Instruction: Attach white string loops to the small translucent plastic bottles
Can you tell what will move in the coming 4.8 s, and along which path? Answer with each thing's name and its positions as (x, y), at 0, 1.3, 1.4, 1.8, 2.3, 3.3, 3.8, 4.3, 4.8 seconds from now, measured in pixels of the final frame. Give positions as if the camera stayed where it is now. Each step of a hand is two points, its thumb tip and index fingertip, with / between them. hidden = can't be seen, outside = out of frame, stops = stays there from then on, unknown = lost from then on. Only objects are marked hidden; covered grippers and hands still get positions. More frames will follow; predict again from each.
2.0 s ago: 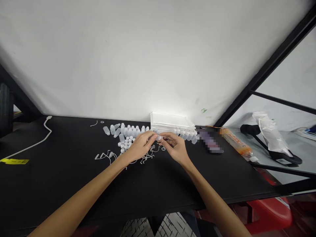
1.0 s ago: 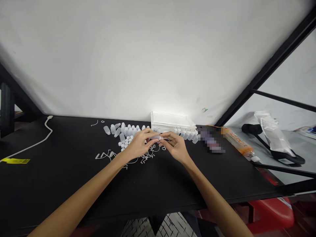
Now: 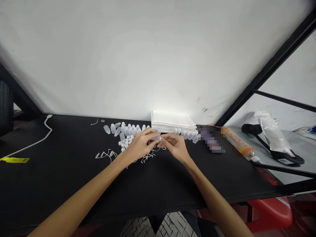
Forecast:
small translucent plastic bottle: (156, 138) (144, 135) (144, 135) (144, 134) (149, 133) stops
white string loop: hidden (150, 136) (153, 132) (150, 135) (154, 133) (156, 133) stops
left hand: (159, 140)/(163, 138) (151, 124)/(149, 136) (151, 127)/(150, 135) (146, 127)/(150, 133) (154, 130)/(159, 129) (154, 135)/(153, 131) stops
right hand: (161, 140)/(158, 138) (151, 143)/(149, 144) (152, 142)/(149, 142) (155, 140)/(150, 140) (156, 136)/(156, 137) (158, 132)/(158, 130) (157, 132)/(154, 132) (157, 128)/(157, 133) (158, 127)/(158, 138)

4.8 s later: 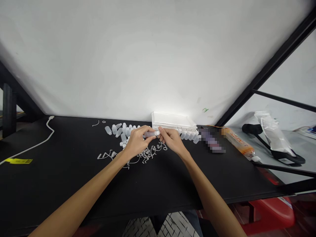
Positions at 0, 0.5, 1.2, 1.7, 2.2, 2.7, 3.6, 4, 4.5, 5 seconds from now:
right hand: (159, 128)/(159, 139) (158, 131)/(159, 140) (158, 133)/(158, 137) (158, 133)/(158, 138) (158, 131)/(157, 135) (162, 129)/(161, 130) (163, 129)/(159, 129) (161, 130)/(158, 133) stops

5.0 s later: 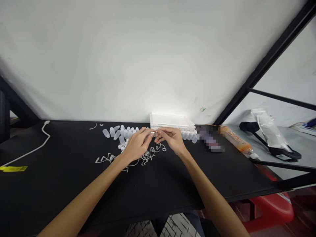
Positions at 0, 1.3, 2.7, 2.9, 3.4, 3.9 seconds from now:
small translucent plastic bottle: (151, 134) (152, 133) (196, 136) hidden hidden hidden
left hand: (153, 134)/(156, 134) (154, 132)/(157, 133) (146, 132)/(145, 135) (143, 132)/(144, 133) (147, 133)/(148, 133) (151, 134)/(150, 132)
right hand: (158, 131)/(154, 132) (157, 131)/(153, 131) (197, 133)/(195, 132) (188, 128)/(185, 128) (160, 132)/(159, 131) (156, 143)/(158, 144)

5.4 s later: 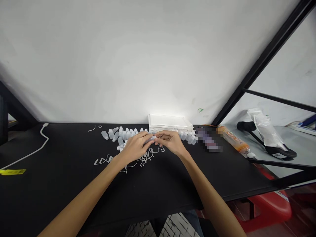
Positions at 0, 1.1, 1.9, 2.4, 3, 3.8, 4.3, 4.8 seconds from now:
small translucent plastic bottle: (151, 138) (151, 138) (151, 137) (151, 134) (150, 137) (151, 137) (152, 136) (137, 130)
left hand: (152, 140)/(155, 138) (151, 138)/(156, 134) (150, 137)/(157, 133) (153, 137)/(154, 130) (152, 138)/(156, 135) (151, 138)/(158, 134) (152, 139)/(158, 132) (144, 126)/(146, 129)
right hand: (155, 140)/(154, 136) (155, 139)/(150, 135) (156, 138)/(153, 135) (156, 136)/(155, 132) (156, 139)/(152, 135) (157, 137)/(155, 135) (156, 137)/(153, 129) (156, 139)/(153, 138)

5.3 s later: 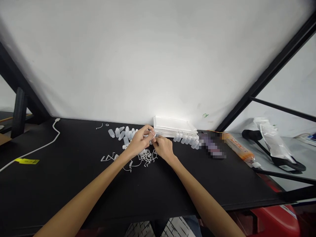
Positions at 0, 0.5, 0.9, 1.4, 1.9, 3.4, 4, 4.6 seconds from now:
small translucent plastic bottle: (149, 134) (151, 139) (152, 139) (152, 140) stops

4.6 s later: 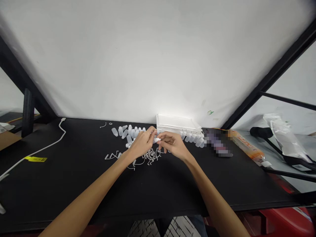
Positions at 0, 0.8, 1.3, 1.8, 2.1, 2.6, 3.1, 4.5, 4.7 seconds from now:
white string loop: (157, 137) (156, 137) (157, 137) (156, 137) (157, 137) (157, 137) (157, 137) (162, 133) (162, 133)
left hand: (155, 132)/(156, 136) (154, 133)/(154, 138) (155, 134)/(156, 138) (154, 133)/(155, 137) (154, 133)/(156, 137) (155, 133)/(156, 137) (156, 133)/(155, 138) (161, 133)/(160, 138) (161, 133)/(161, 140)
right hand: (157, 141)/(156, 139) (156, 139)/(156, 144) (156, 140)/(157, 143) (157, 139)/(156, 142) (156, 140)/(157, 144) (157, 139)/(156, 144) (158, 137)/(158, 144) (167, 132)/(164, 131) (167, 132)/(165, 130)

